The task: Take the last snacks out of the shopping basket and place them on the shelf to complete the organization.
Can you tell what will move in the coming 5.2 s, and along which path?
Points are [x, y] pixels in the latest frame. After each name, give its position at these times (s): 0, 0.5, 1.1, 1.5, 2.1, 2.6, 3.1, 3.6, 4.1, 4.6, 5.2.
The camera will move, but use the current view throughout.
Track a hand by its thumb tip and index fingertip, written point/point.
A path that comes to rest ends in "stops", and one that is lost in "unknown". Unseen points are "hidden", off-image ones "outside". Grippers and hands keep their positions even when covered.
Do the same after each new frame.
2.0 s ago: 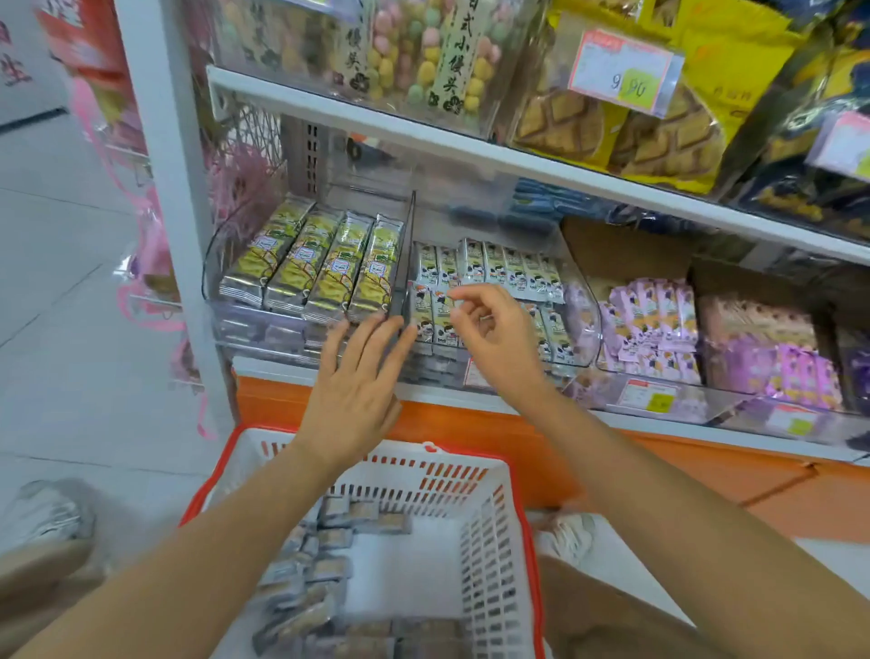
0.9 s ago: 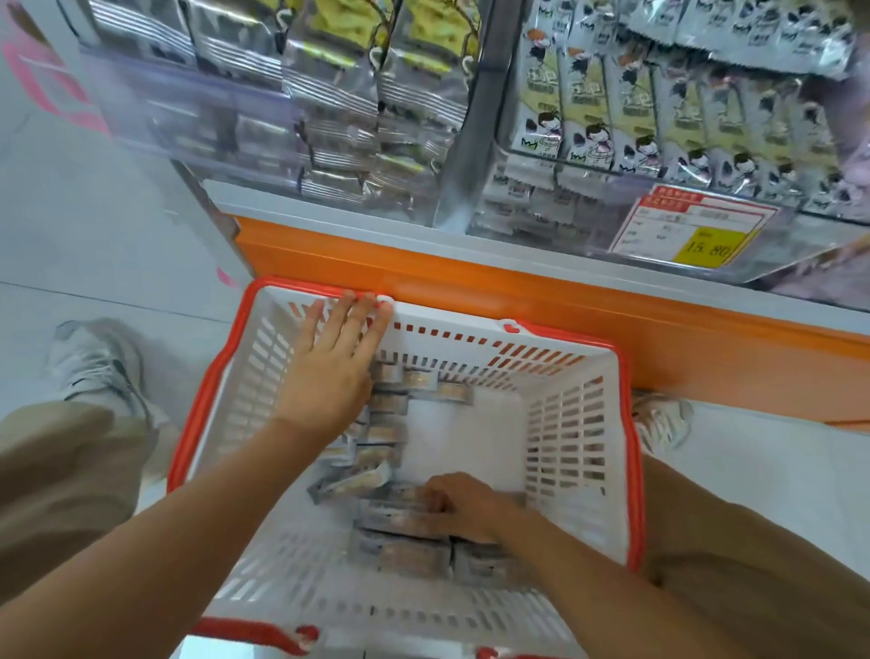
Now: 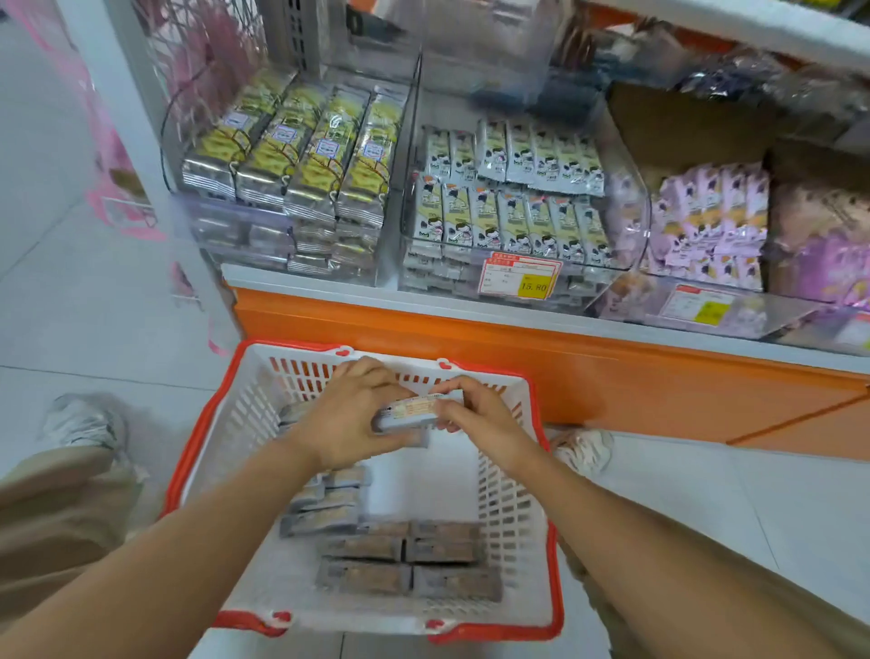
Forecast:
small white-green snack packet: [415, 410] [429, 350] [477, 147] [468, 147] [474, 143] [469, 148] stops
small white-green snack packet: [402, 437] [402, 437] [402, 437] [402, 437] [402, 437] [402, 437] [402, 437] [384, 428] [391, 422] [414, 386] [418, 317]
left hand: [420, 436]/[418, 398] [437, 366]/[437, 343] [399, 268]/[380, 184] [391, 265]/[376, 189] [389, 262]/[378, 192] [370, 356]/[374, 324] [317, 410]/[329, 355] [327, 386]/[331, 349] [332, 390]/[331, 349] [403, 406]/[408, 371] [414, 320]/[417, 279]
right hand: [435, 405]/[429, 395] [441, 389]/[452, 355] [485, 150]/[501, 140] [461, 121]/[472, 122] [461, 144]/[469, 134] [427, 298]/[423, 287] [401, 441]/[401, 426] [393, 423]/[392, 430] [406, 421]/[410, 427] [437, 381]/[445, 388] [440, 370]/[447, 329]

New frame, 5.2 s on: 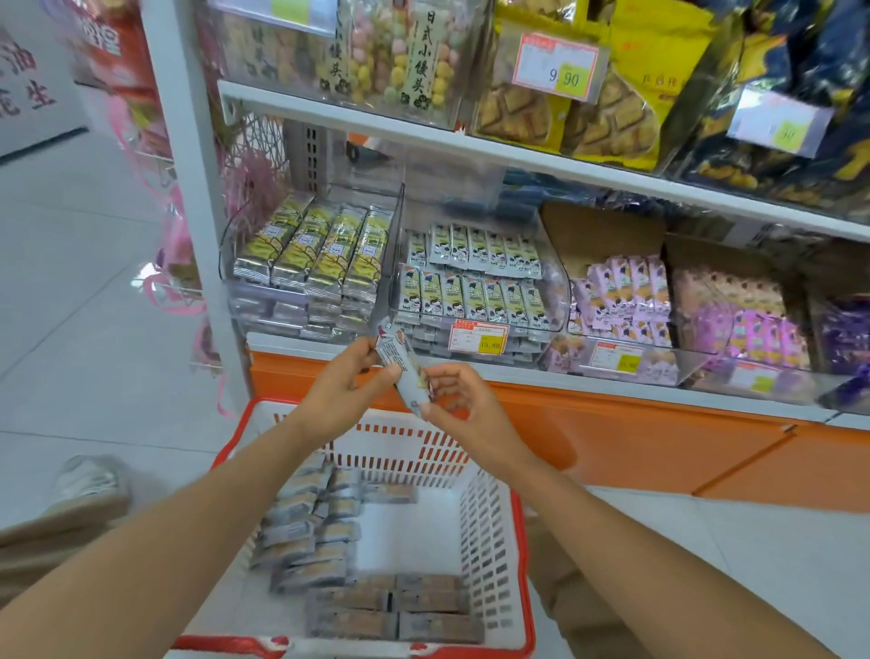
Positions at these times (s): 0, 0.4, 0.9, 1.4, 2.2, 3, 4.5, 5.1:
small white-green snack packet: [402, 367] [443, 263] [420, 237] stops
small white-green snack packet: [390, 493] [390, 493] [390, 493] [390, 493] [390, 493] [385, 488] [433, 421] [518, 310]
left hand: [399, 366]/[402, 338] [361, 290]/[360, 264] [357, 305]/[360, 279] [359, 304]/[362, 280] [362, 425]/[366, 400] [342, 437]/[350, 410] [434, 424]/[439, 403] [438, 352]/[455, 302]
right hand: [419, 405]/[424, 374] [451, 284]/[461, 271] [418, 233]/[425, 229] [413, 247]/[423, 238] [415, 416]/[408, 408] [395, 501]/[393, 482] [444, 424]/[465, 389] [527, 330]/[531, 311]

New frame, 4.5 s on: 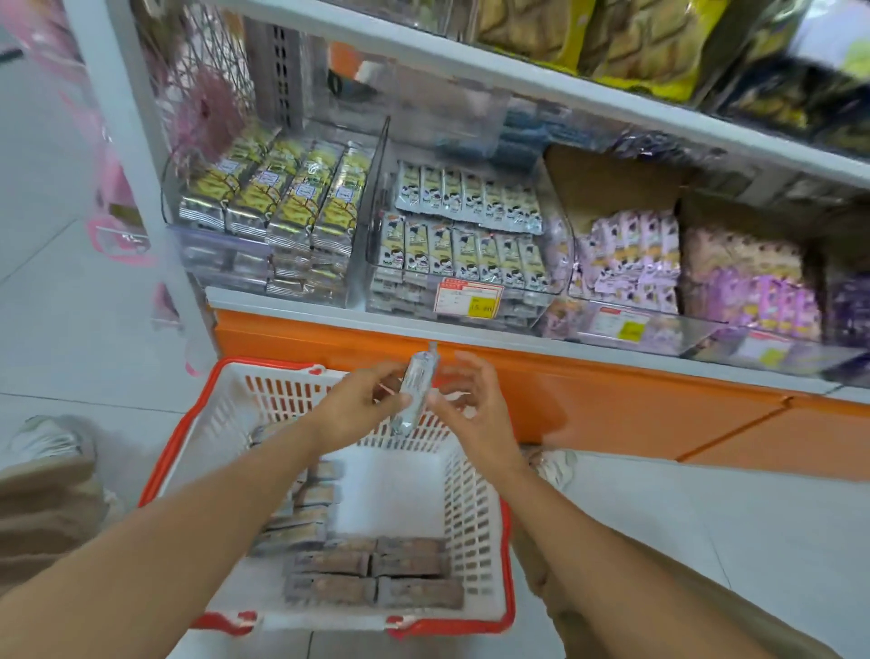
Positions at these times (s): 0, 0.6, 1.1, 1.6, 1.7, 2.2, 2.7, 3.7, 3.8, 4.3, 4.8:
small white-green snack packet: [415, 390] [513, 269] [539, 254] [546, 261] stops
small white-green snack packet: hidden hidden hidden hidden hidden hidden [334, 562] [400, 434] [405, 409] [449, 328] [517, 249]
left hand: [415, 394]/[421, 370] [421, 315]/[442, 258] [406, 334]/[437, 268] [364, 356]/[384, 308] [346, 375]/[364, 337] [291, 405]/[299, 353] [276, 418]/[293, 365] [381, 433]/[386, 414] [384, 415]/[384, 409] [444, 345]/[446, 342] [405, 320]/[420, 251]
right hand: [427, 394]/[451, 356] [523, 292]/[528, 270] [544, 262]/[544, 257] [469, 304]/[462, 293] [430, 341]/[420, 330] [358, 463]/[356, 454] [326, 584]/[327, 568] [410, 413]/[401, 416] [441, 379]/[418, 393] [454, 365]/[467, 340] [522, 253]/[528, 246]

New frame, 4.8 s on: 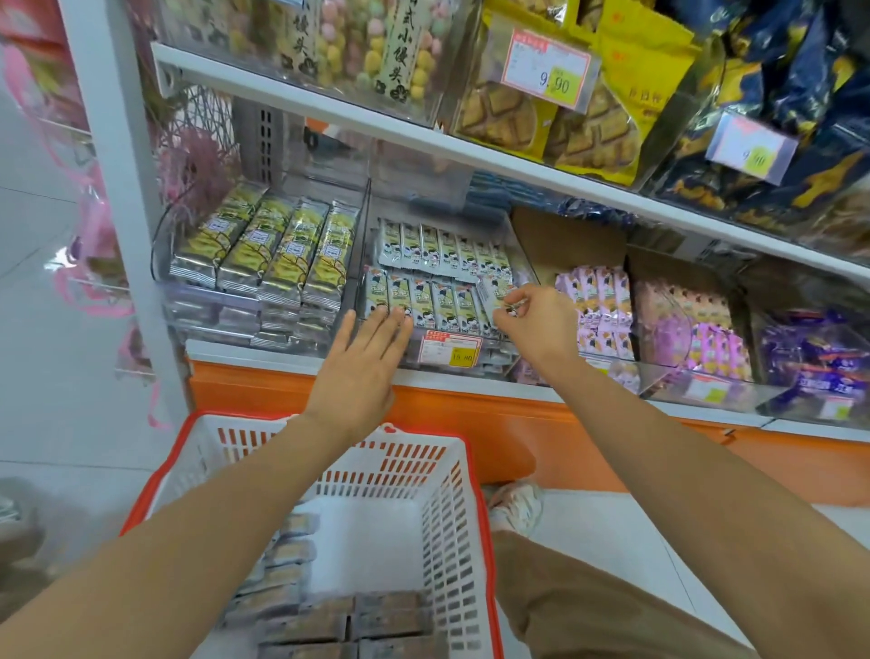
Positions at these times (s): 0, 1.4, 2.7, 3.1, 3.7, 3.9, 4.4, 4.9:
small white-green snack packet: hidden [309, 617] [393, 467] [420, 404] [472, 302] stops
left hand: [392, 370]/[408, 305] [281, 463]/[285, 402] [380, 480]/[383, 453] [413, 416]/[420, 408] [376, 375]/[396, 311] [373, 379]/[395, 316] [372, 376]/[400, 313] [321, 460]/[337, 415]
right hand: [500, 307]/[504, 300] [325, 607]/[318, 597] [410, 454]/[406, 444] [424, 443]/[431, 412] [473, 304]/[489, 294] [471, 304]/[486, 298] [471, 309]/[498, 287] [370, 516]/[368, 495]

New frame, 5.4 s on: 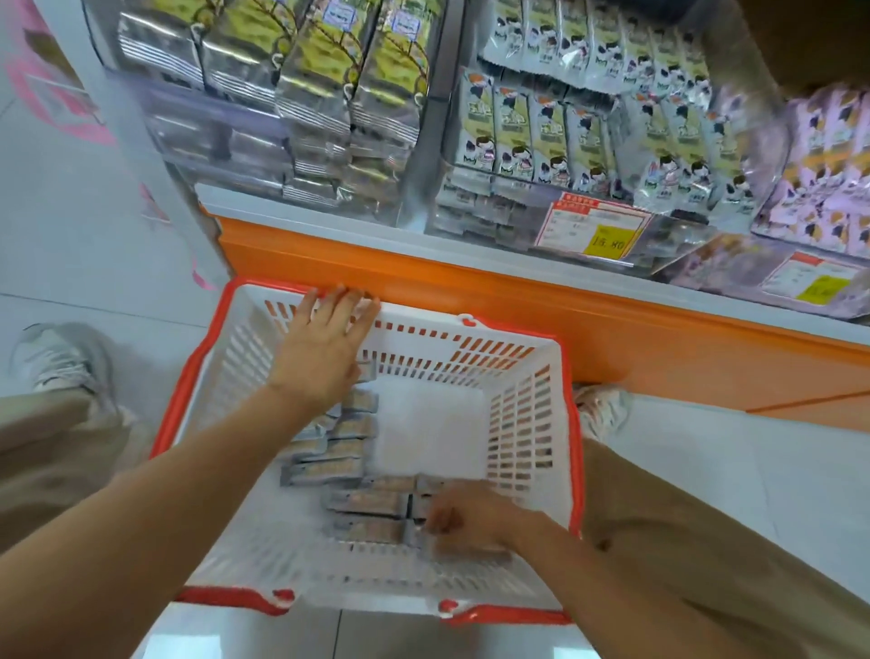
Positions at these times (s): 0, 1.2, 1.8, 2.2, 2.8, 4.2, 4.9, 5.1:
small white-green snack packet: [442, 514] [485, 361] [596, 237] [612, 132] stops
small white-green snack packet: hidden hidden hidden hidden hidden [440, 509] [473, 351] [488, 341]
left hand: [368, 353]/[377, 290] [453, 335]/[450, 334] [456, 270]/[497, 175] [446, 272]/[494, 164] [428, 299]/[468, 222] [362, 354]/[369, 288] [454, 311]/[451, 334] [463, 297]/[456, 302]
right hand: [432, 537]/[428, 526] [530, 403]/[538, 385] [624, 269]/[644, 256] [621, 133]/[623, 119] [599, 198]/[599, 166] [444, 525]/[433, 518] [517, 387]/[523, 375] [511, 409]/[526, 371]

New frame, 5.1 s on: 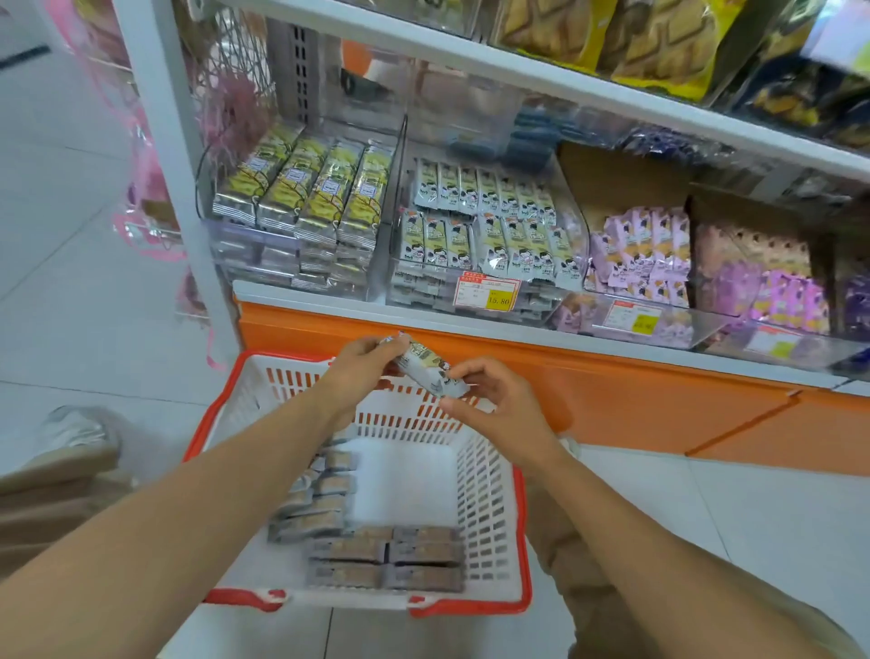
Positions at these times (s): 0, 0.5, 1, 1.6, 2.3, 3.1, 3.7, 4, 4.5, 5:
small white-green snack packet: [428, 367] [457, 262] [468, 237] stops
small white-green snack packet: hidden hidden hidden [415, 520] [406, 522] [406, 528] [413, 527] [404, 431] [414, 380] [414, 328]
left hand: [409, 338]/[407, 346] [382, 306]/[388, 255] [366, 325]/[386, 256] [376, 338]/[383, 310] [337, 414]/[344, 365] [345, 406]/[347, 353] [343, 408]/[347, 354] [356, 408]/[357, 377] [385, 360]/[389, 369] [383, 291]/[387, 266]
right hand: [439, 399]/[449, 376] [473, 283]/[482, 266] [456, 243]/[468, 231] [416, 331]/[411, 315] [406, 533]/[409, 528] [418, 550]/[411, 540] [407, 529]/[404, 516] [409, 440]/[413, 422] [419, 404]/[425, 371] [434, 351]/[439, 330]

